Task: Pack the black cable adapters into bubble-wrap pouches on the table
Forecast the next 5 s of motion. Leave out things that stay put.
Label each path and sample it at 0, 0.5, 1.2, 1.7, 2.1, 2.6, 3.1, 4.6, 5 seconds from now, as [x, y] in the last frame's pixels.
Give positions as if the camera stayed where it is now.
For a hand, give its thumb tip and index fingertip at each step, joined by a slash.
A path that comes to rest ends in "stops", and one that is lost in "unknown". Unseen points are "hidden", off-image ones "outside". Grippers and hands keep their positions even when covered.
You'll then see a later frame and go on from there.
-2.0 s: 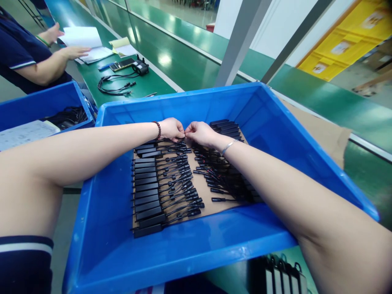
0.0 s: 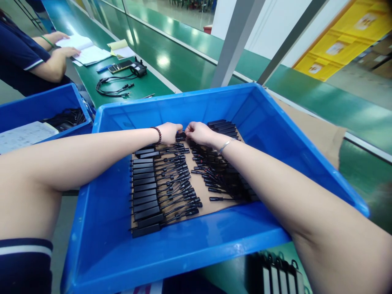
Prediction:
left hand: [172, 143]/[180, 135] [180, 139]/[182, 135] [182, 136]/[181, 135] [183, 139]/[183, 138] [183, 138]/[181, 138] [177, 147]/[176, 148] [177, 149]/[182, 142] [186, 140]/[185, 138] [186, 139]/[184, 137]

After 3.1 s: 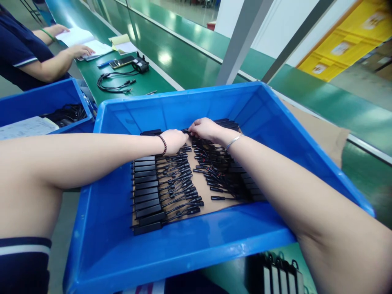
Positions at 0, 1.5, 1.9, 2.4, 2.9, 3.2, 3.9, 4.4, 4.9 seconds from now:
left hand: [179, 147]/[184, 140] [188, 139]/[188, 136] [188, 137]/[186, 135] [182, 149]/[183, 150] [184, 148]/[186, 148] [182, 147]/[191, 142] [186, 140]/[191, 137] [191, 140]/[190, 140] [191, 143]/[192, 141]
right hand: [191, 131]/[189, 134] [189, 136]/[188, 138] [193, 140]/[192, 136] [188, 124]/[192, 134] [192, 136]/[193, 138] [190, 129]/[193, 135] [199, 137]/[198, 136] [194, 140]/[193, 140] [194, 144]/[193, 143]

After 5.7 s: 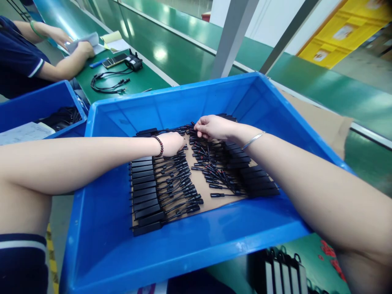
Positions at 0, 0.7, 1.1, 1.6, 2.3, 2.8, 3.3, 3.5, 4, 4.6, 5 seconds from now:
left hand: [177, 153]/[178, 153] [176, 156]/[183, 152] [178, 149]/[181, 146] [179, 151]/[178, 145] [183, 152]/[178, 149] [182, 153]/[181, 151] [181, 150]/[180, 147] [180, 148]/[180, 147] [184, 150]/[183, 150] [183, 149]/[181, 144] [174, 165]/[177, 165]
right hand: [194, 129]/[197, 132] [192, 135]/[191, 137] [186, 139]/[186, 141] [183, 147]/[182, 145] [184, 150]/[183, 149] [185, 148]/[185, 149] [184, 144]/[182, 143] [184, 145]/[182, 145] [185, 147]/[185, 148] [189, 137]/[189, 141] [188, 132]/[192, 138]

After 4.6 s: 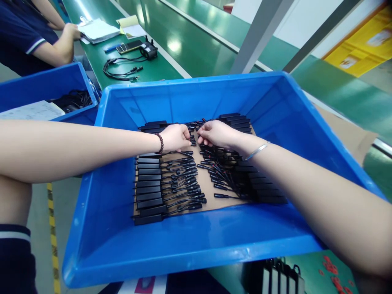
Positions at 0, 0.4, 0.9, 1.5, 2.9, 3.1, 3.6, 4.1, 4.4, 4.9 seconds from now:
left hand: [192, 145]/[190, 139] [181, 160]/[184, 160] [180, 162]/[187, 156] [189, 157]/[190, 152] [193, 150]/[190, 149] [193, 150]/[192, 150] [195, 152]/[193, 149] [190, 154]/[192, 149] [192, 151]/[192, 147] [194, 151]/[194, 148]
right hand: [200, 133]/[200, 137] [200, 128]/[203, 134] [194, 132]/[200, 136] [201, 140]/[197, 136] [195, 149]/[195, 149] [195, 149]/[194, 150] [199, 148]/[198, 149] [199, 145]/[196, 144] [197, 147]/[195, 147] [198, 149]/[197, 149]

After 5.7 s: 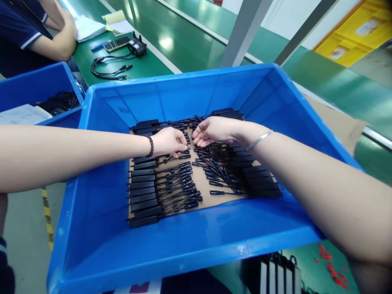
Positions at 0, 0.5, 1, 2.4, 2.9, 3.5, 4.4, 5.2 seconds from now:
left hand: [189, 150]/[188, 146] [178, 169]/[178, 168] [175, 170]/[177, 169] [182, 175]/[180, 172] [184, 180]/[180, 176] [186, 177]/[186, 166] [189, 167]/[186, 164] [191, 169]/[185, 167]
right hand: [194, 141]/[194, 138] [193, 129]/[194, 133] [192, 134]/[193, 135] [189, 134]/[197, 141] [189, 130]/[196, 135] [187, 141]/[188, 141] [193, 165]/[189, 162] [191, 166]/[193, 166]

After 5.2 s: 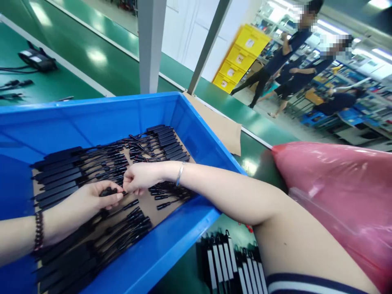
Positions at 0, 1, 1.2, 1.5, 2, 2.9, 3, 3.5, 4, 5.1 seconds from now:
left hand: [124, 196]/[121, 195] [126, 203]/[126, 200] [127, 206]/[126, 204] [126, 207]/[125, 204] [127, 204]/[125, 201] [120, 199]/[120, 195] [121, 200]/[119, 195] [125, 198]/[120, 195] [126, 194]/[123, 192] [126, 193]/[121, 197]
right hand: [126, 193]/[126, 193] [126, 186]/[120, 175] [134, 197]/[127, 188] [135, 198]/[126, 196] [141, 189]/[142, 190] [125, 190]/[128, 191] [124, 191]/[127, 192] [124, 191]/[127, 193] [129, 186]/[125, 183] [137, 188]/[134, 186]

